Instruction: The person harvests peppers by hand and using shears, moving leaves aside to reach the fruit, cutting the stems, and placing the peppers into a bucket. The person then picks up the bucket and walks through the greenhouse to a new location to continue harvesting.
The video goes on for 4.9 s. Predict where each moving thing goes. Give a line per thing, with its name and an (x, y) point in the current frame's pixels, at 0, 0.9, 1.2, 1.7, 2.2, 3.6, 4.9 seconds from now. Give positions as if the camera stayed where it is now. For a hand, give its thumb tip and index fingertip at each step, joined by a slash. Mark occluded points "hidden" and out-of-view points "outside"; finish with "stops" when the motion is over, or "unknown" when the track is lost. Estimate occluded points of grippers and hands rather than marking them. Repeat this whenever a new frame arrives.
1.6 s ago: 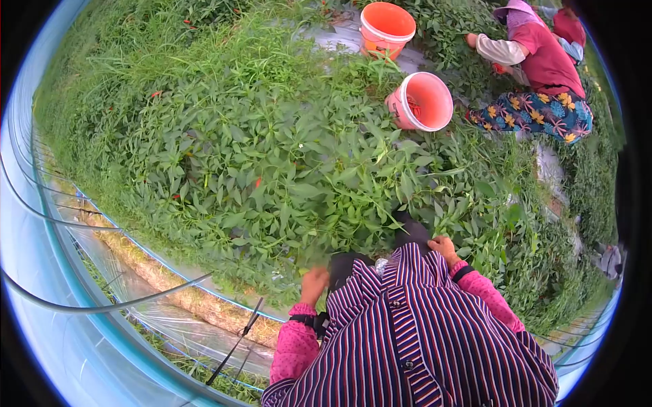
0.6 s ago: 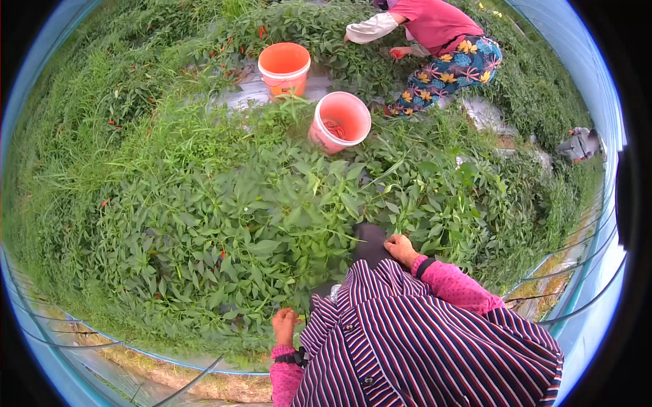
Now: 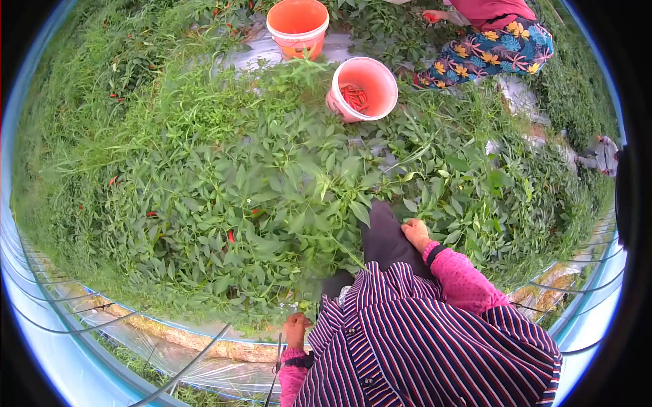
pink bucket with white rim: (362, 91) (362, 91) (360, 93) (332, 88) (250, 99) (234, 131) (234, 131)
left hand: (302, 316)/(303, 314) (278, 157)/(275, 154) (268, 153)/(261, 145) (250, 198)/(248, 201) (249, 207)/(248, 208) (271, 160)/(269, 163) (297, 166)/(285, 158)
right hand: (402, 227)/(403, 227) (376, 113)/(376, 124) (370, 117)/(368, 120) (357, 104)/(357, 106) (260, 99)/(262, 98) (287, 151)/(281, 149) (292, 141)/(294, 148)

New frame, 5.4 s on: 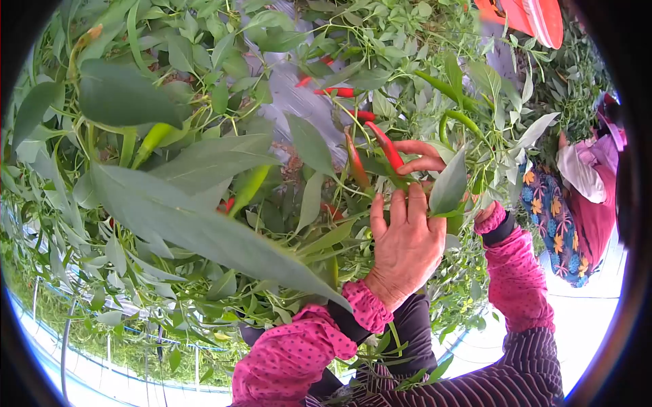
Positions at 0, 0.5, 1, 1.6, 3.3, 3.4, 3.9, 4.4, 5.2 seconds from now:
red chili pepper: (385, 146) (446, 174) (504, 208) hidden hidden hidden hidden hidden hidden
red chili pepper: (336, 92) (336, 92) (336, 92) (379, 71) hidden hidden hidden hidden hidden
red chili pepper: (362, 115) (362, 115) (362, 115) (362, 115) (362, 115) (362, 115) (362, 115) (356, 117) (408, 81)
left hand: (432, 229)/(432, 205) (424, 208)/(423, 195) (425, 191)/(423, 187) (435, 199)/(431, 186) unknown
right hand: (420, 189)/(402, 168) (445, 203)/(438, 181) (502, 183)/(498, 192) (338, 84)/(336, 79) unknown

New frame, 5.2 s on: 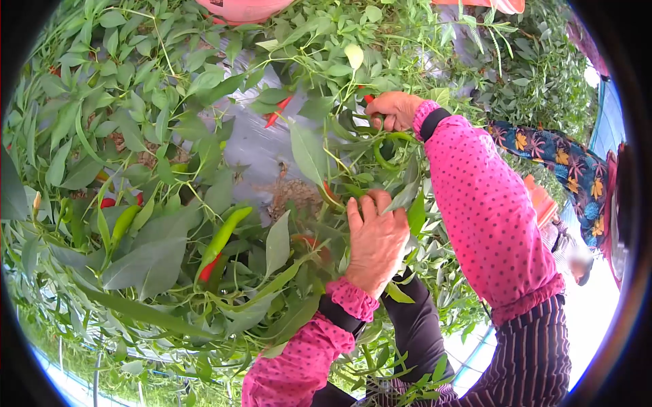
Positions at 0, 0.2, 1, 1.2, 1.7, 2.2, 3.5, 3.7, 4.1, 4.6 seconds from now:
red chili pepper: (369, 100) (395, 59) hidden hidden hidden hidden hidden hidden hidden hidden
orange-red chili pepper: (278, 111) (278, 111) (278, 111) (278, 111) (276, 119) (278, 117) (462, 272) (507, 227) hidden hidden
left hand: (392, 229)/(389, 215) (385, 226)/(382, 210) (392, 225)/(382, 211) (377, 227)/(371, 203) (363, 215)/(379, 194) (406, 233)/(398, 201) (313, 247)/(302, 219) (179, 279)/(142, 251) (175, 344)/(160, 337) (203, 367)/(191, 362)
right hand: (369, 112)/(377, 113) (398, 71)/(410, 78) (291, 124)/(288, 122) (296, 127)/(293, 121) (293, 117)/(288, 107) (286, 126)/(281, 120) (468, 252)/(446, 244) (525, 209)/(496, 194) (325, 267)/(297, 247) (208, 335)/(209, 324)

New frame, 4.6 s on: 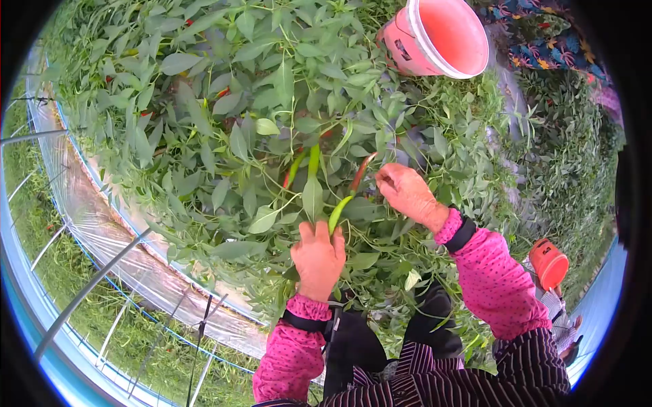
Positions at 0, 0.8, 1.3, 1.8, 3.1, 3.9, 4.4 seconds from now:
long red chili peppers: hidden (319, 128) (335, 144) (342, 141) (398, 113) (346, 114) (358, 129)
left hand: (338, 231)/(324, 228) (328, 240)/(317, 229) (329, 235)/(318, 225) (333, 231)/(320, 219) (323, 181)/(311, 167) (320, 212)/(304, 188) (320, 203)/(309, 186)
right hand: (382, 183)/(382, 180) (338, 132)/(343, 127) (341, 135)/(347, 128) (344, 107)/(342, 111) (345, 99)/(351, 96) (320, 110)/(315, 112) (358, 84)/(357, 86)

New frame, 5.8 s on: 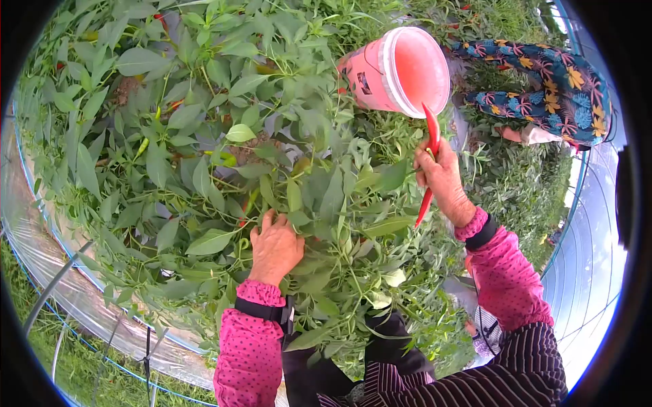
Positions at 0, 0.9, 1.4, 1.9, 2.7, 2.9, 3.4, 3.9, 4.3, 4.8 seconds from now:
bunch of red chili peppers: hidden hidden hidden (256, 182) (307, 246) (311, 240) (305, 236) (294, 241) (269, 254) (269, 264)
left hand: (298, 236)/(296, 214) (316, 224)/(308, 194) (307, 230)/(293, 203) (249, 212)/(247, 202) (246, 254)/(241, 251) (246, 224)/(235, 218) (245, 222)/(234, 218) (245, 243)/(240, 239) (243, 275)/(235, 263) (242, 273)/(231, 256)
right hand: (417, 151)/(420, 149) (243, 177)/(248, 170) (247, 164)/(248, 158) (239, 170)/(243, 175) (317, 240)/(303, 240) (323, 233)/(306, 234) (322, 230)/(303, 229) (303, 232)/(285, 232) (281, 247)/(250, 238) (283, 259)/(259, 246)

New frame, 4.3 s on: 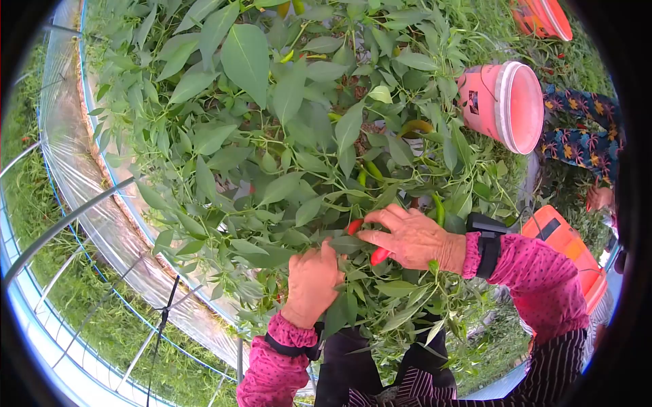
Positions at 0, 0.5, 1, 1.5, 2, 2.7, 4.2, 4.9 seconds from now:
bunch of red chili peppers: (380, 255) (373, 265) (392, 251) (393, 239) (396, 237) (396, 236) (533, 319) hidden
red chili pepper: (247, 193) (247, 193) (247, 193) (247, 193) (251, 199) (259, 210) hidden hidden
left hand: (339, 269)/(333, 254) (354, 273)/(347, 252) (238, 234)/(232, 217) (246, 218)/(241, 206) (255, 193)/(253, 187) (244, 225)/(241, 214) (443, 367)/(437, 354) (421, 377)/(413, 366)
right hand: (393, 251)/(364, 234) (389, 263)/(369, 244) (405, 249)/(394, 240) (403, 243)/(392, 224) (403, 241)/(394, 222) (406, 240)/(396, 222) (537, 314)/(530, 309) (474, 347)/(474, 340)

